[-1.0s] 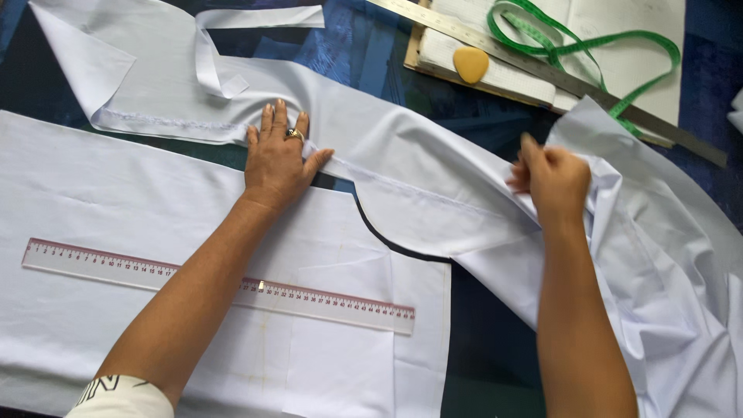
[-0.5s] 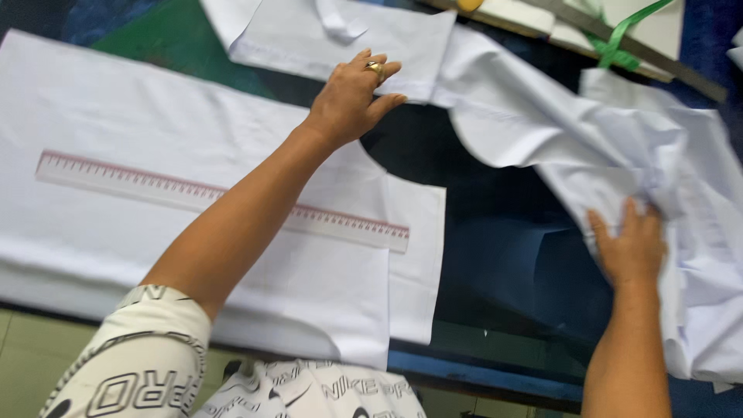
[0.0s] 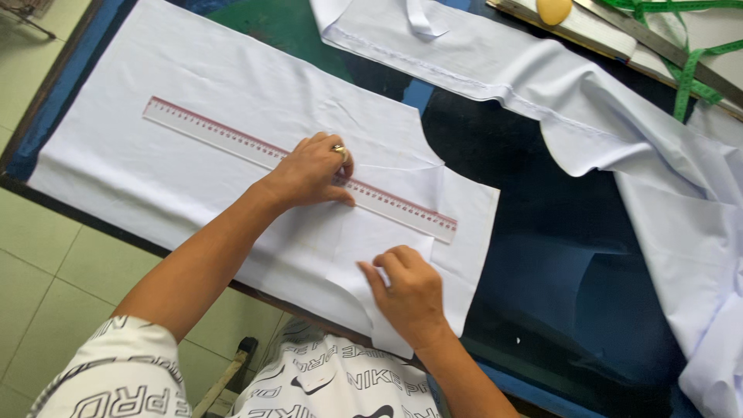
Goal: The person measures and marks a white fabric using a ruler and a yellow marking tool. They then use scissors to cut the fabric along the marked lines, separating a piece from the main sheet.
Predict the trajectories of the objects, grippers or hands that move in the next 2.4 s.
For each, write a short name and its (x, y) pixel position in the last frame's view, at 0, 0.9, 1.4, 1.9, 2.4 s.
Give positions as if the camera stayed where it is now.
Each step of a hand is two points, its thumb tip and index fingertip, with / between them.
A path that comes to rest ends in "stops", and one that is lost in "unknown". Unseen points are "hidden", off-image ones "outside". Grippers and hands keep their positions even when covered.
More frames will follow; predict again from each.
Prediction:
clear ruler with red scale: (300, 170) (197, 118) (197, 118) (197, 118) (183, 116)
cut white fabric panel: (267, 180) (277, 179) (284, 180) (284, 181) (286, 190)
left hand: (352, 206)/(346, 176) (324, 171)/(325, 143) (445, 238)/(450, 193) (453, 245)/(460, 194) (284, 124)/(269, 99)
right hand: (365, 261)/(381, 264) (505, 282)/(529, 275) (494, 225)/(505, 226) (505, 212)/(519, 213) (395, 243)/(436, 210)

